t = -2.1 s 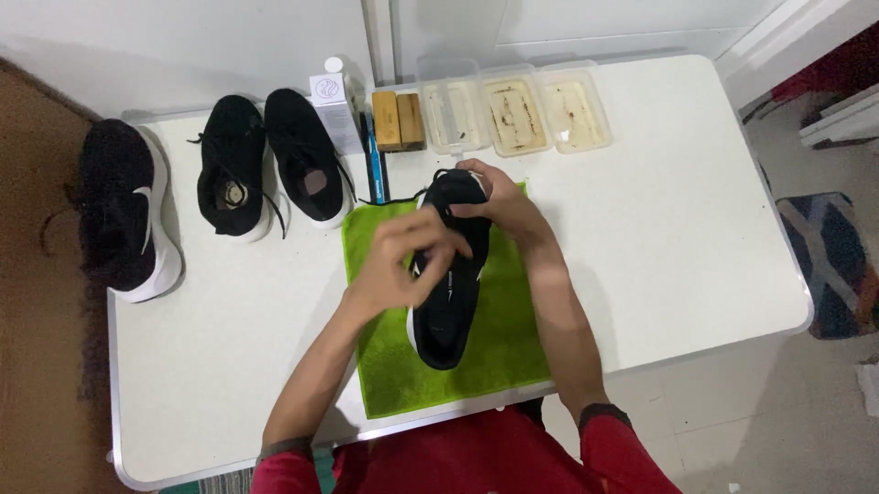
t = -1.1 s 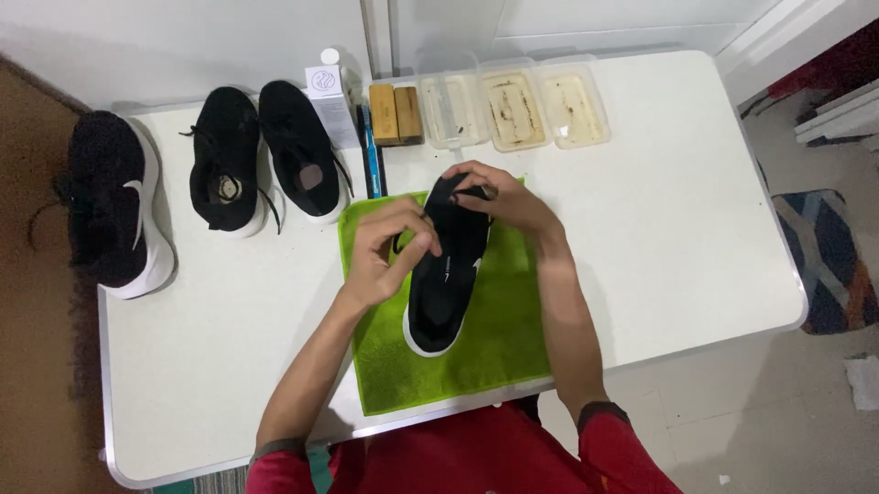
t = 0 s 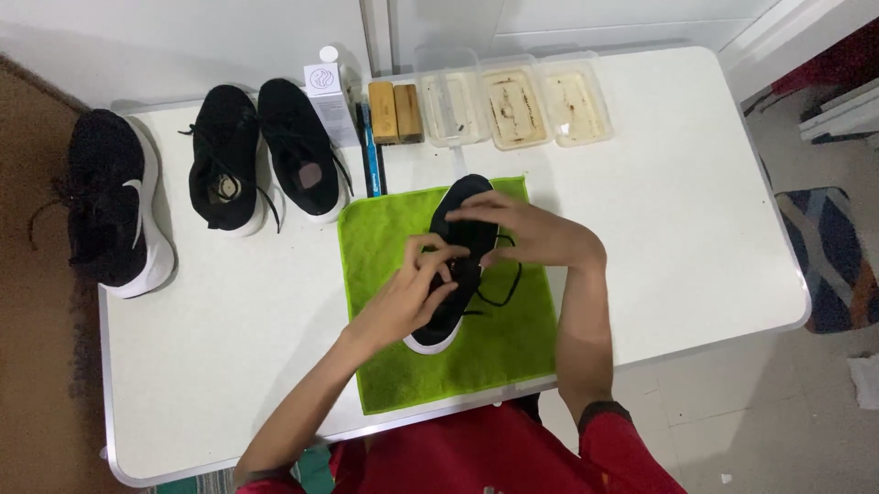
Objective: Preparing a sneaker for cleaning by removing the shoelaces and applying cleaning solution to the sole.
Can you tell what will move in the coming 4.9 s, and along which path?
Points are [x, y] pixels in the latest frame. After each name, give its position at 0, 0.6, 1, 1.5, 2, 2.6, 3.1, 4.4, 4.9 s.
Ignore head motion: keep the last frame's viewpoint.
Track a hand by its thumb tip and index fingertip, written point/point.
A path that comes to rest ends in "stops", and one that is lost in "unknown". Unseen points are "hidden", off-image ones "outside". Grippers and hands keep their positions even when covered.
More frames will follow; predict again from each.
left hand: [451, 281]/[464, 248] [435, 281]/[440, 277] [430, 264]/[434, 243] [430, 225]/[439, 204] [381, 286]/[400, 279] [429, 230]/[431, 219] [401, 290]/[431, 273] [428, 259]/[428, 239] [419, 262]/[434, 239]
right hand: [473, 268]/[450, 212] [461, 232]/[440, 227] [459, 250]/[436, 219] [458, 240]/[448, 242] [463, 256]/[450, 252] [449, 240]/[453, 248] [478, 226]/[463, 218] [484, 251]/[472, 232] [460, 232]/[455, 228]

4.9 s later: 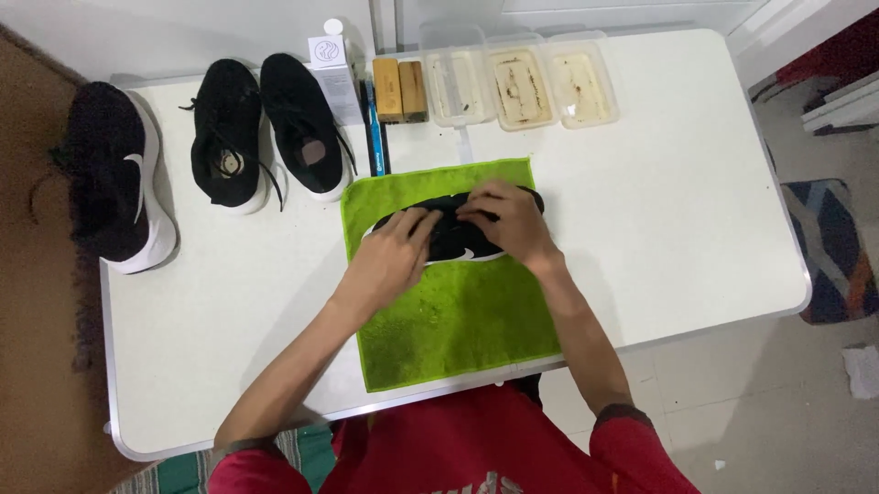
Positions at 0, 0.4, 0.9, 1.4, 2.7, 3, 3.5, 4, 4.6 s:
black sneaker with white swoosh: [455, 228] [452, 230] [457, 227] [457, 228] [452, 230] [454, 226] [454, 227] [456, 230] [444, 244]
left hand: [425, 241]/[440, 217] [432, 244]/[430, 244] [437, 241]/[427, 234] [458, 215]/[464, 203] [408, 247]/[408, 251] [406, 248]/[414, 249] [426, 274]/[407, 255] [435, 257]/[420, 256] [399, 202]/[417, 213]
right hand: [465, 211]/[460, 208] [471, 219]/[465, 214] [487, 236]/[484, 228] [490, 194]/[479, 185] [463, 222]/[462, 218] [441, 245]/[442, 211] [439, 250]/[432, 234] [463, 282]/[452, 202] [464, 264]/[458, 204]

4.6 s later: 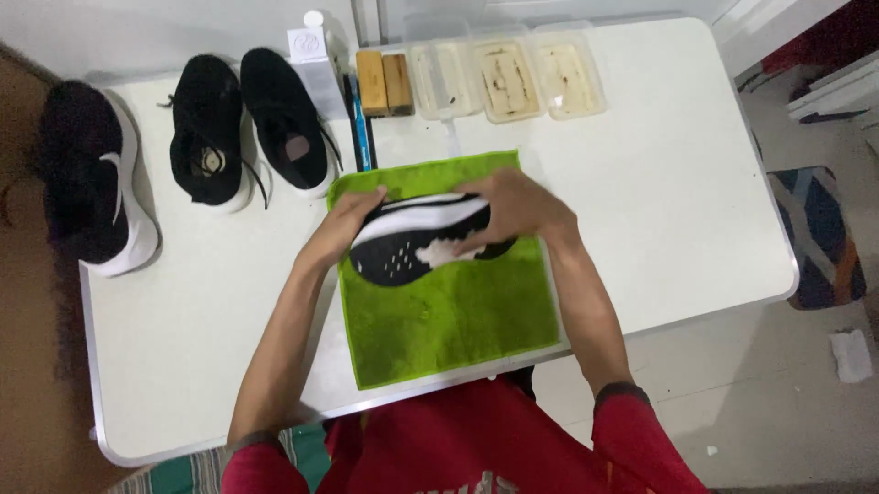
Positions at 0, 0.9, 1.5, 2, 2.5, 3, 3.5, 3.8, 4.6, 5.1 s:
black sneaker with white swoosh: [431, 239] [445, 227] [446, 221] [447, 222] [448, 254] [436, 249] [426, 251] stops
small white bottle of cleaning solution: [328, 44] [328, 44] [328, 44] [328, 44] [328, 44] [328, 44] [328, 44] [334, 49] [492, 105] [476, 156]
left hand: [384, 196]/[403, 208] [436, 253]/[424, 248] [440, 273]/[395, 190] [444, 280]/[417, 208] [403, 208]/[408, 200] [404, 197]/[397, 183] [389, 196]/[393, 176] [385, 193]/[391, 176] [380, 192]/[391, 175] [377, 193]/[391, 177]
right hand: [451, 258]/[445, 198] [426, 211]/[424, 155] [456, 171]/[456, 138] [473, 140]/[480, 114] [429, 169]/[427, 149] [410, 142]/[407, 135] [366, 38]/[312, 3] [330, 36]/[312, 24] [515, 66]/[505, 54] [494, 118]/[464, 136]

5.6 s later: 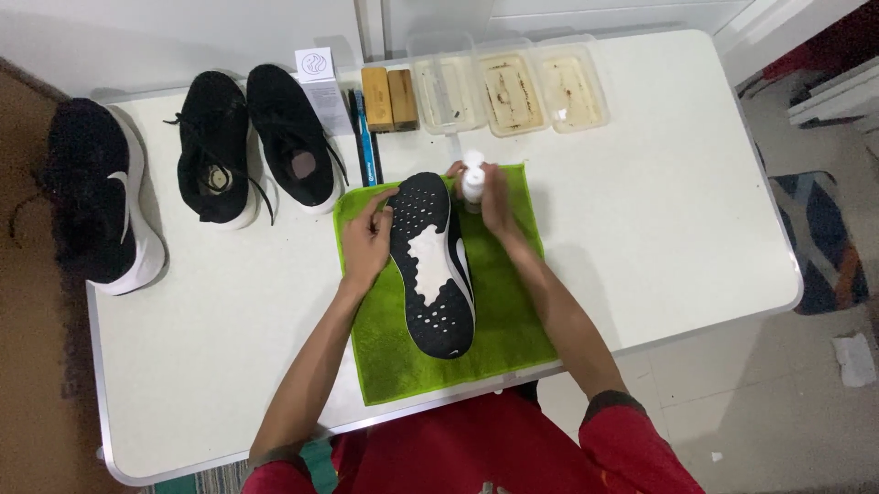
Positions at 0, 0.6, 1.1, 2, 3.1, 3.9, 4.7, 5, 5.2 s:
small white bottle of cleaning solution: [472, 185] [502, 76] [468, 85] [467, 85] [459, 77] [467, 81] [485, 83] [481, 113] [454, 154]
right hand: [491, 161]/[454, 186] [482, 70]/[506, 44] [451, 62]/[460, 80] [453, 60]/[463, 81] [446, 45]/[446, 64] [452, 46]/[468, 78] [512, 35]/[507, 59] [512, 73]/[503, 85] [475, 102]/[468, 123]

